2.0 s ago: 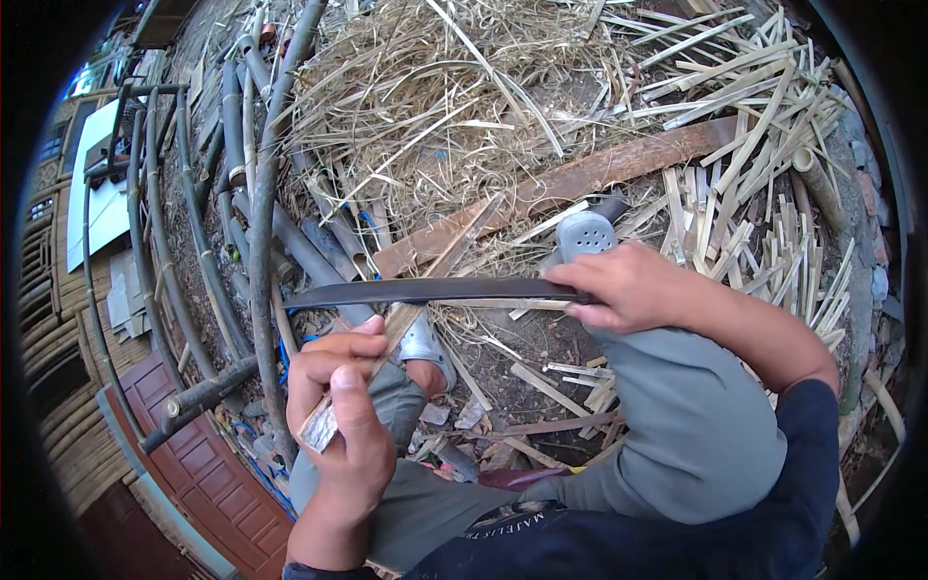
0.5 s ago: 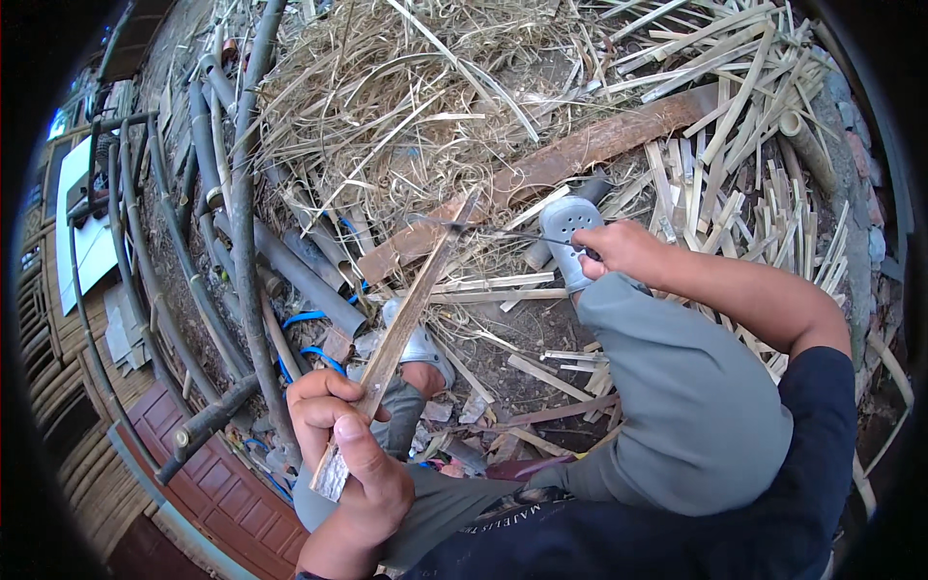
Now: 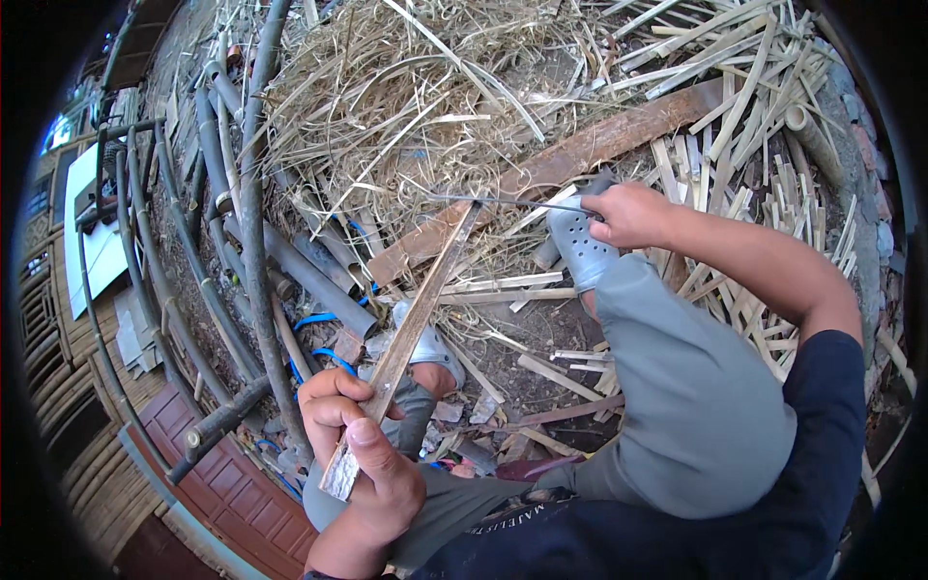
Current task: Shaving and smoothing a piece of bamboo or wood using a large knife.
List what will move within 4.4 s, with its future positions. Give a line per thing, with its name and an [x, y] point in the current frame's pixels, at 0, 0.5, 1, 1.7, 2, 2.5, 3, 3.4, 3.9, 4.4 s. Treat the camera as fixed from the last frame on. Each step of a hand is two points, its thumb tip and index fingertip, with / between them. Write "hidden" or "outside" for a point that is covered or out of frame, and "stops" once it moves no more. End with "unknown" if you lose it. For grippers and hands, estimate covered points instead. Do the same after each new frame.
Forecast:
large dark-bladed knife: [522, 203] [527, 198] [528, 195] [522, 188] [520, 188] [529, 184] [531, 185] [522, 181] [509, 188] [542, 180]
right hand: [598, 227]/[596, 210] [605, 220]/[605, 206] [612, 214]/[611, 200] [604, 201]/[604, 189] [604, 196]/[606, 182] [616, 191]/[616, 179] [613, 192]/[613, 181] [608, 190]/[607, 176] [603, 197]/[599, 183] [609, 196]/[606, 179]

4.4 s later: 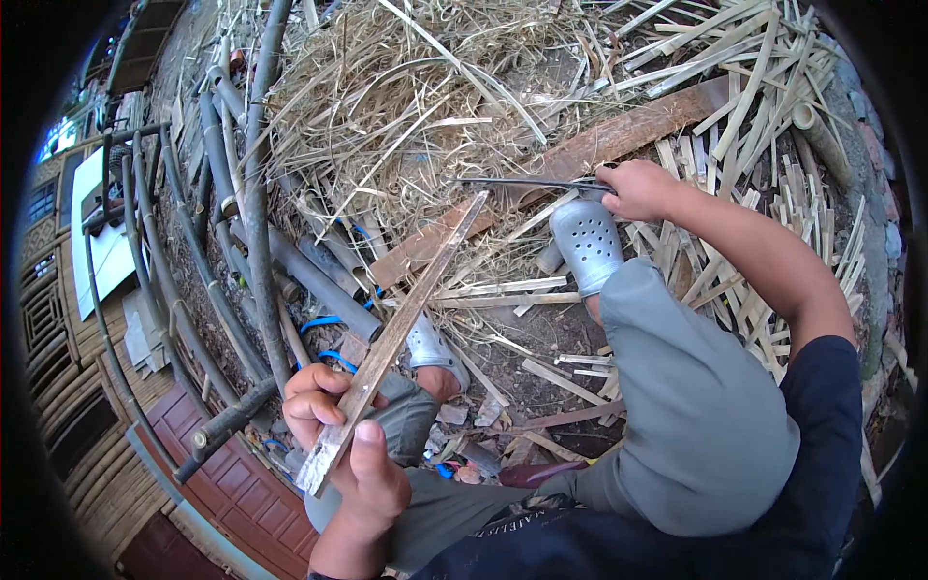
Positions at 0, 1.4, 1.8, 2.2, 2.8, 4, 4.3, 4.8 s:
large dark-bladed knife: [544, 183] [464, 329] [501, 303] [498, 284] [551, 222] [525, 233] [523, 268] [530, 212]
flat bamboo strip: [396, 331] [420, 371] [417, 372] [430, 375] [445, 370] [457, 367] [453, 368] [418, 385]
left hand: [356, 415]/[335, 410] [433, 445]/[382, 449] [428, 451]/[375, 449] [451, 462]/[394, 460] [461, 465]/[404, 459] [474, 467]/[419, 461] [464, 460]/[410, 457] [441, 396]/[401, 404]
right hand: [612, 198]/[609, 180] [591, 294]/[606, 280] [610, 278]/[621, 266] [601, 269]/[612, 256] [601, 247]/[615, 238] [582, 263]/[594, 251] [584, 273]/[594, 258] [580, 231]/[595, 230]

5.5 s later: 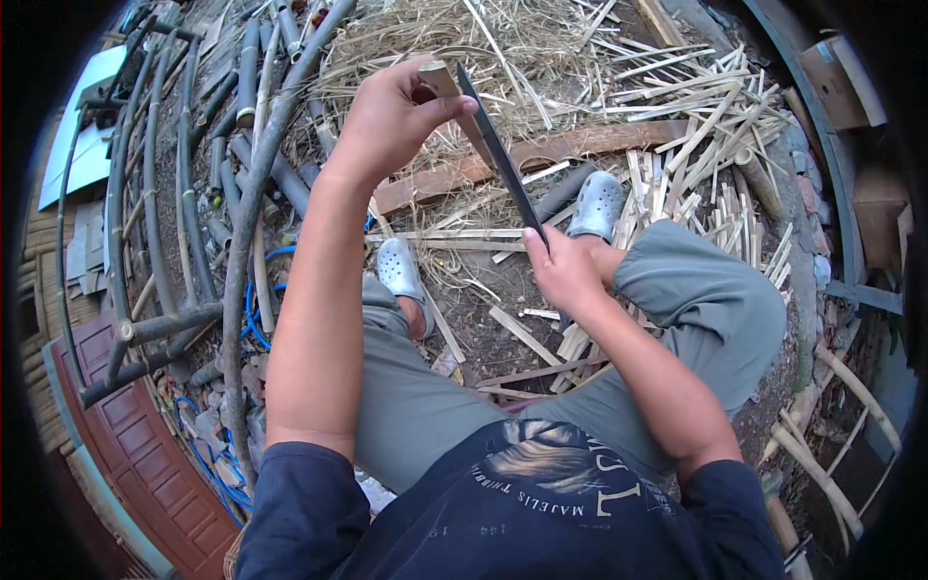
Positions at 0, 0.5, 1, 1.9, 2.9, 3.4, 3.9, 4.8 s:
large dark-bladed knife: [510, 178] [511, 195] [519, 205] [517, 177] [504, 208] [519, 214] [533, 191] [545, 173]
flat bamboo strip: [464, 119] [457, 116] [472, 124] [468, 121] [428, 133] [435, 134] [437, 132] [452, 128]
left hand: [465, 104]/[448, 102] [467, 115]/[454, 109] [484, 125]/[469, 116] [482, 114]/[459, 107] [429, 122]/[418, 111] [427, 112]/[418, 109] [436, 100]/[431, 96] [457, 77]/[441, 87]
right hand: [525, 228]/[533, 241] [517, 230]/[533, 237] [528, 249]/[535, 243] [521, 232]/[527, 225] [510, 252]/[518, 241] [525, 255]/[534, 248] [534, 241]/[544, 236] [542, 232]/[552, 225]

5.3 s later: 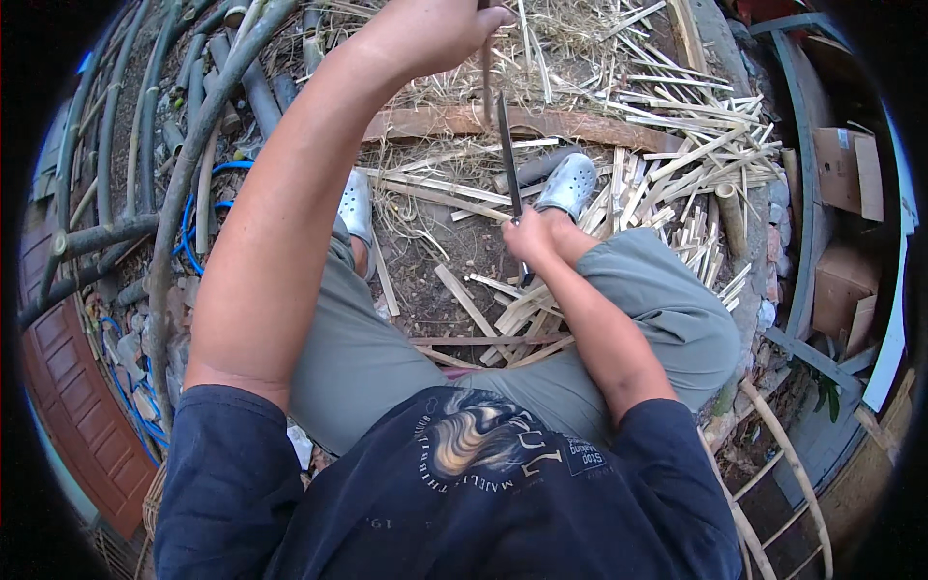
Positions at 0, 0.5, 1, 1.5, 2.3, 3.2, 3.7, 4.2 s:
large dark-bladed knife: [510, 174] [507, 168] [515, 137] [525, 124] [514, 132] [514, 160] [541, 128] [512, 143]
flat bamboo strip: [486, 58] [484, 49] [485, 46] [482, 45] [489, 44] [503, 41] [483, 53] [474, 52]
left hand: [502, 12]/[480, 20] [491, 16]/[474, 22] [489, 3]/[479, 4] [479, 8]/[468, 14] [496, 9]/[484, 15] [494, 3]/[484, 12] [498, 5]/[484, 15] [486, 6]/[474, 15]
right hand: [509, 215]/[519, 210] [507, 213]/[519, 204] [502, 190]/[518, 193] [504, 183]/[517, 187] [500, 190]/[513, 194] [504, 193]/[506, 205] [503, 184]/[519, 187] [489, 203]/[503, 202]

